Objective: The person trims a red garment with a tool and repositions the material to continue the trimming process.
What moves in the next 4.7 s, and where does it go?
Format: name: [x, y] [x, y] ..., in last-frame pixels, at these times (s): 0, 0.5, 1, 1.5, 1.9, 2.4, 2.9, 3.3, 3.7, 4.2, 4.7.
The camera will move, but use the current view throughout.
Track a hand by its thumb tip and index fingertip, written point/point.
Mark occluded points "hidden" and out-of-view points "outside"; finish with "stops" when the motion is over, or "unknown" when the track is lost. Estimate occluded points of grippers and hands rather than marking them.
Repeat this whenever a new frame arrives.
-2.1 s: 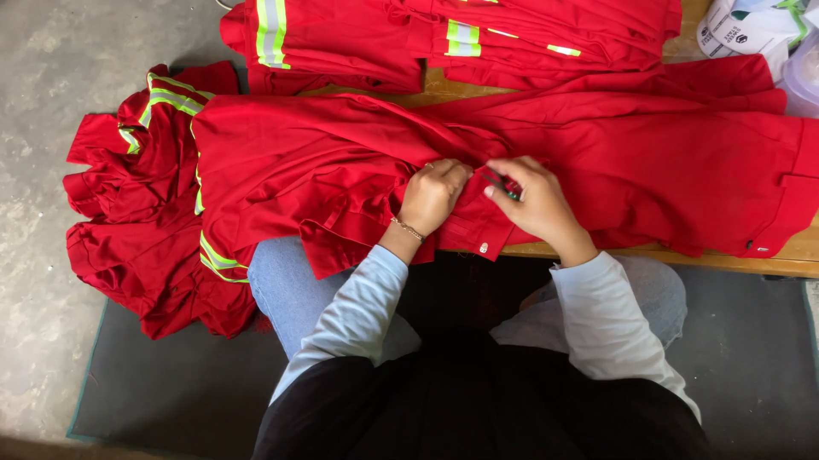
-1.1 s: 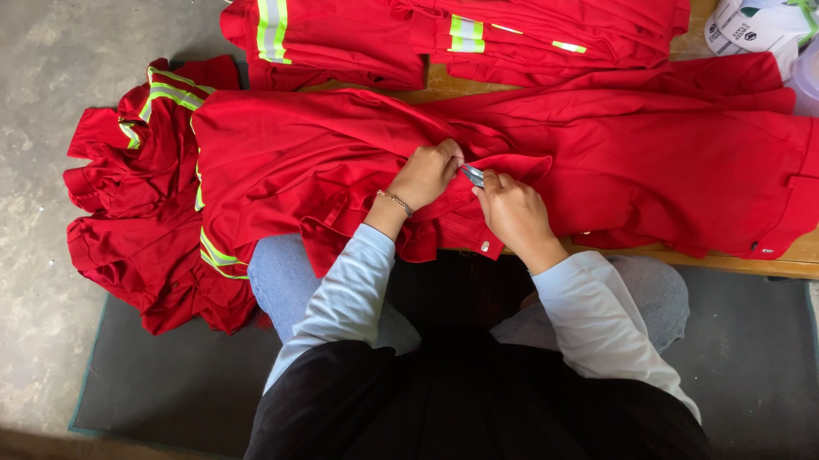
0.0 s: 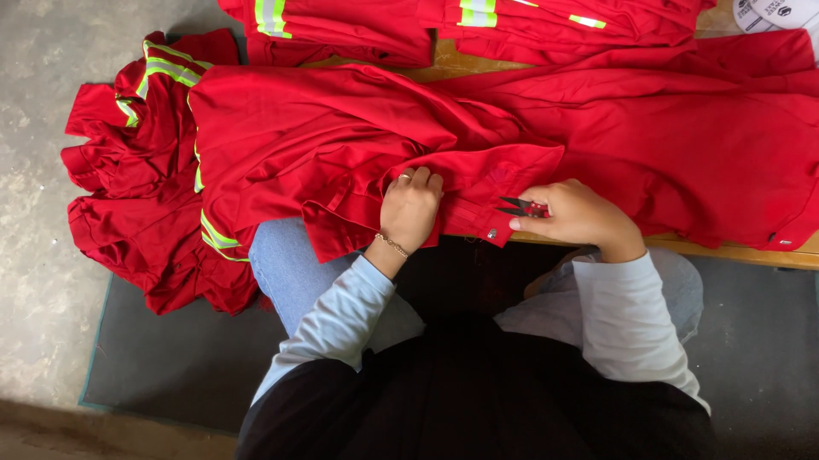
thread snips: [525, 208] [496, 186] [493, 189] [486, 179] [521, 181] [544, 166] [548, 166] [542, 195] [539, 201] [559, 186] [587, 171]
left hand: [438, 199]/[434, 188] [443, 212]/[436, 207] [467, 166]/[461, 165] [467, 162]/[461, 162] [456, 210]/[447, 204] [420, 207]/[429, 208] [486, 279]/[487, 277] [487, 204]/[483, 200] [486, 224]/[484, 226] [497, 285]/[481, 283] [540, 190]/[527, 162]
right hand: [517, 228]/[519, 207] [490, 203]/[487, 166] [490, 203]/[491, 180] [482, 187]/[481, 173] [510, 193]/[514, 171] [538, 176]/[539, 162] [544, 176]/[544, 163] [527, 209]/[534, 190] [529, 216]/[537, 199] [548, 199]/[557, 184] [574, 182]/[587, 167]

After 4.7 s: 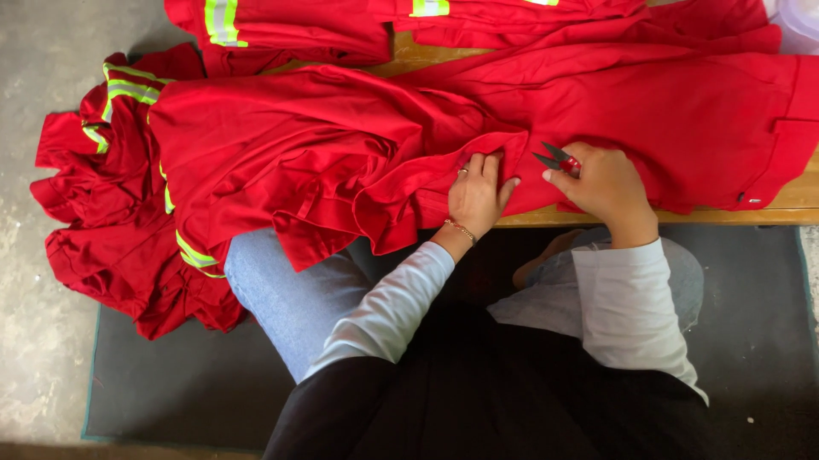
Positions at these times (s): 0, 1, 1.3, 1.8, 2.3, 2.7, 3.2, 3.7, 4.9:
thread snips: [559, 161] [536, 174] [532, 176] [529, 176] [532, 183] [527, 181] [566, 163] [542, 140] [524, 153]
left hand: [515, 184]/[498, 157] [505, 174]/[501, 176] [502, 170]/[505, 173] [503, 173]/[507, 174] [500, 173]/[503, 174] [498, 174]/[500, 175] [527, 224]/[512, 229] [507, 177]/[500, 159] [484, 169]/[487, 162]
right hand: [546, 174]/[559, 156] [538, 188]/[540, 167] [535, 190]/[536, 171] [534, 186]/[534, 172] [534, 193]/[533, 175] [532, 189]/[530, 180] [550, 176]/[560, 168] [525, 151]/[529, 152] [502, 157]/[504, 154]

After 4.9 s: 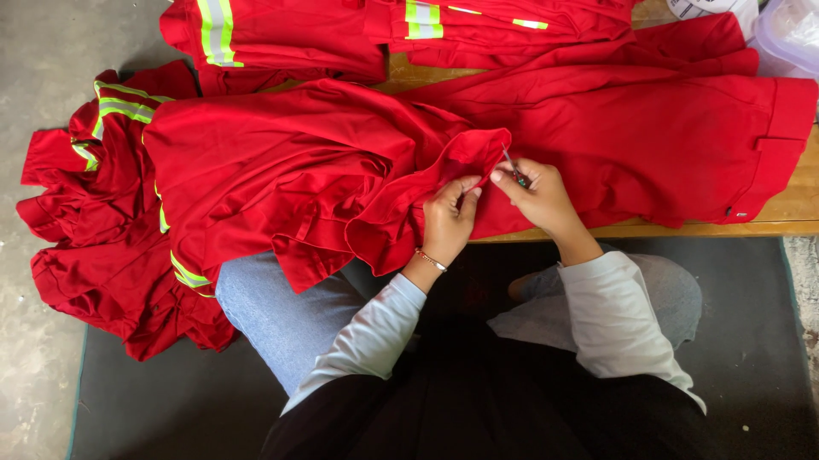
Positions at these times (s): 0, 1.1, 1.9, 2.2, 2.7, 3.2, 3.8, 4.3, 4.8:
thread snips: [516, 171] [508, 170] [486, 176] [479, 175] [500, 178] [534, 150] [503, 163] [504, 181] [499, 183]
left hand: [477, 188]/[480, 180] [498, 186]/[492, 176] [457, 165]/[459, 164] [456, 164]/[459, 164] [456, 167]/[457, 166] [507, 267]/[506, 263] [366, 168]/[377, 147] [387, 230]/[392, 195] [404, 192]/[398, 174]
right hand: [495, 175]/[496, 172] [497, 169]/[501, 178] [485, 189]/[487, 166] [481, 189]/[482, 169] [490, 189]/[493, 167] [517, 158]/[525, 137] [511, 168]/[510, 156] [513, 183]/[502, 177] [512, 193]/[501, 178]

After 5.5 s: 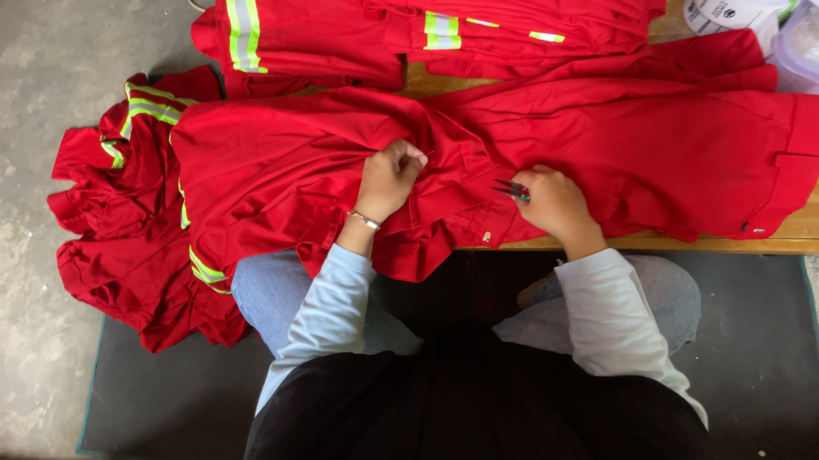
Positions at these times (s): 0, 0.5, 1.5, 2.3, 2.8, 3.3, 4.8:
thread snips: [514, 190] [459, 203] [430, 224] [497, 178] [522, 179] [545, 214] [464, 191]
red coverall with reflective stripes: [449, 151] [429, 155] [423, 154] [444, 142] [432, 149] stops
left hand: [421, 162]/[423, 159] [408, 218]/[411, 218] [408, 228]/[410, 230] [430, 154]/[429, 151] [489, 200]/[487, 200] [458, 235]/[461, 236] [439, 204]/[439, 202]
right hand: [518, 198]/[514, 184] [458, 223]/[439, 180] [434, 231]/[435, 220] [478, 185]/[489, 160] [496, 186]/[482, 157] [521, 238]/[500, 229] [455, 205]/[452, 183]

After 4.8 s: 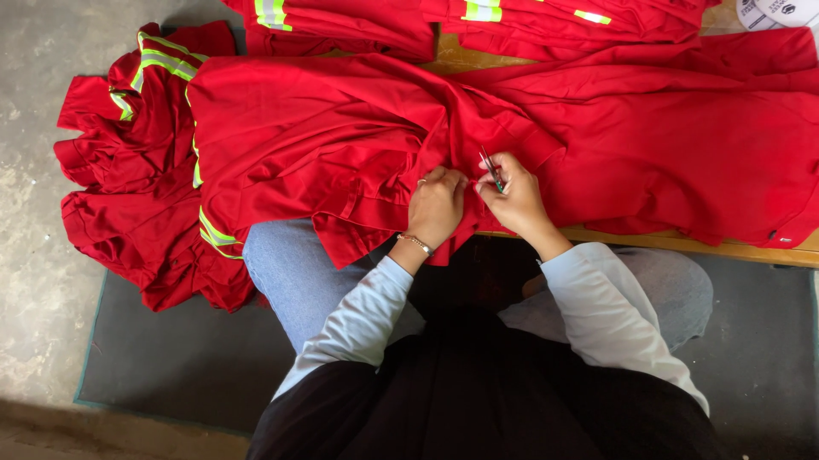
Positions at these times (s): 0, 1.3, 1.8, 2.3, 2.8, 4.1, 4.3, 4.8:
thread snips: [493, 174] [491, 192] [518, 167] [490, 198] [484, 198] [505, 184] [498, 232] [507, 213]
left hand: [464, 185]/[464, 183] [475, 208]/[477, 195] [475, 200]/[476, 193] [475, 196]/[475, 189] [475, 195]/[474, 190] [480, 197]/[474, 192] [477, 196]/[474, 193] [467, 188]/[469, 191]
right hand: [482, 187]/[481, 165] [482, 201]/[484, 191] [500, 175]/[497, 179] [487, 207]/[478, 184] [487, 209]/[477, 193] [509, 190]/[496, 172] [496, 237]/[477, 225] [503, 228]/[496, 201]

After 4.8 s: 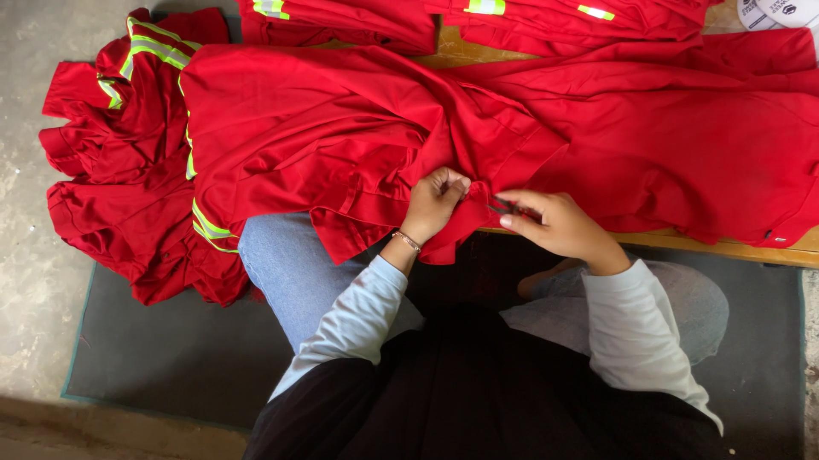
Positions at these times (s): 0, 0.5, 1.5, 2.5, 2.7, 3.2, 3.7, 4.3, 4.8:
thread snips: [509, 208] [483, 195] [510, 194] [542, 174] [552, 169] [550, 174] [510, 219] [488, 210] [489, 209]
left hand: [469, 183]/[470, 186] [465, 185]/[467, 187] [456, 166]/[456, 190] [474, 175]/[480, 167] [480, 192]/[500, 171] [502, 207]/[501, 186] [473, 196]/[471, 212] stops
right hand: [505, 224]/[499, 196] [492, 206]/[491, 192] [498, 205]/[503, 183] [518, 182]/[527, 146] [528, 176]/[539, 140] [525, 179]/[527, 150] [494, 221]/[487, 194] [486, 219]/[492, 205] [486, 216]/[495, 205]

